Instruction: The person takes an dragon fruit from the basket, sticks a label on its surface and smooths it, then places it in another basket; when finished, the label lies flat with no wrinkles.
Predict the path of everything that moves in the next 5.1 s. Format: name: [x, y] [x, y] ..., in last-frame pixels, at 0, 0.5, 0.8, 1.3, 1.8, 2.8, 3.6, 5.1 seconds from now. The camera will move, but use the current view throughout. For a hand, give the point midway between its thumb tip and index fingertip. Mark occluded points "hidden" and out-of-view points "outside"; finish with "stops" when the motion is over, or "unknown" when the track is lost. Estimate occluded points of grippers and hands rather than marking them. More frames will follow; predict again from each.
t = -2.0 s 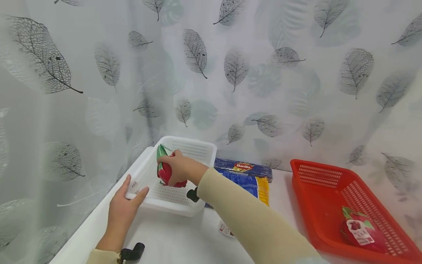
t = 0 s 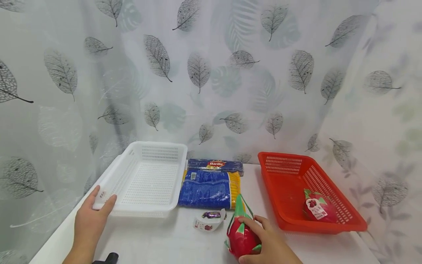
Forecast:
printed fruit label sticker: [205, 225] [205, 225] [205, 225] [205, 225] [205, 225] hidden [226, 190] [221, 192]
white label backing paper: [216, 221] [216, 221] [216, 221] [216, 221] [216, 221] [220, 212] [230, 174] [218, 177]
left hand: [105, 190] [105, 190] [105, 190] [105, 190] [116, 188] [223, 226] [230, 184] [213, 173]
right hand: [239, 240] [238, 243] [241, 241] [243, 241] [246, 239] [244, 212] [234, 185] [233, 196]

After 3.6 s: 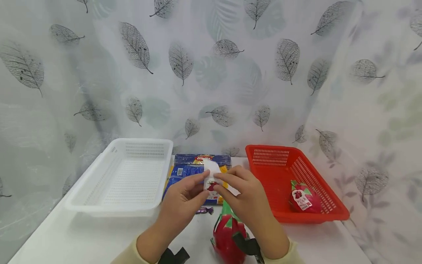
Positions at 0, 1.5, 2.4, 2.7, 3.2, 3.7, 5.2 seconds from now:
printed fruit label sticker: [212, 186] [207, 189] [227, 204] [239, 214] [246, 229] [239, 236] [235, 235]
white label backing paper: [211, 172] [198, 177] [196, 223] [193, 215] stops
left hand: [212, 183] [196, 171] [205, 210] [230, 227] [238, 236] stops
right hand: [217, 184] [215, 196] [235, 201] [244, 209] [247, 223] [237, 235] [234, 238]

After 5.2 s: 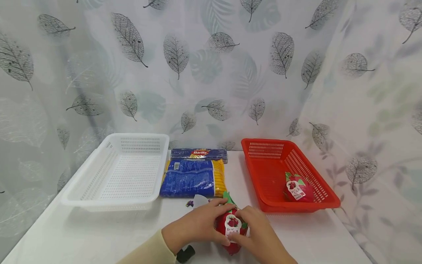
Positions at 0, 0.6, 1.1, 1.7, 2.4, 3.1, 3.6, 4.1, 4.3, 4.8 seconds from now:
red and green dragon fruit: [231, 229] [231, 229] [231, 229] [230, 230] [231, 231] [226, 225] [225, 226] [231, 229] [241, 227] [288, 179]
printed fruit label sticker: [233, 226] [232, 228] [232, 228] [233, 230] [233, 230] [231, 234] [231, 235] [238, 239] [250, 236] [296, 193]
left hand: [236, 225] [237, 224] [237, 224] [236, 215] [236, 216] [215, 180] [214, 182] [216, 184] [219, 185] [252, 184]
right hand: [231, 228] [231, 219] [233, 214] [235, 216] [235, 216] [217, 232] [219, 238] [222, 241] [233, 237] [277, 190]

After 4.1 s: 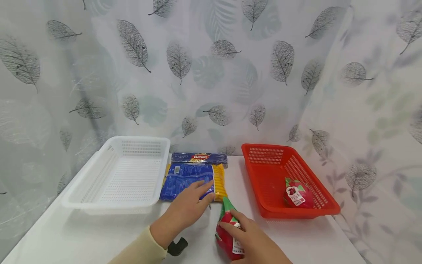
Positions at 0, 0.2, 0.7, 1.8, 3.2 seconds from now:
red and green dragon fruit: [231, 233] [241, 231] [287, 182] [273, 187] [274, 193]
printed fruit label sticker: [238, 243] [250, 240] [296, 198] [277, 186] [277, 197]
left hand: [217, 188] [220, 189] [252, 188] [266, 194] [265, 193]
right hand: [223, 246] [233, 242] [278, 195] [269, 192] [270, 200]

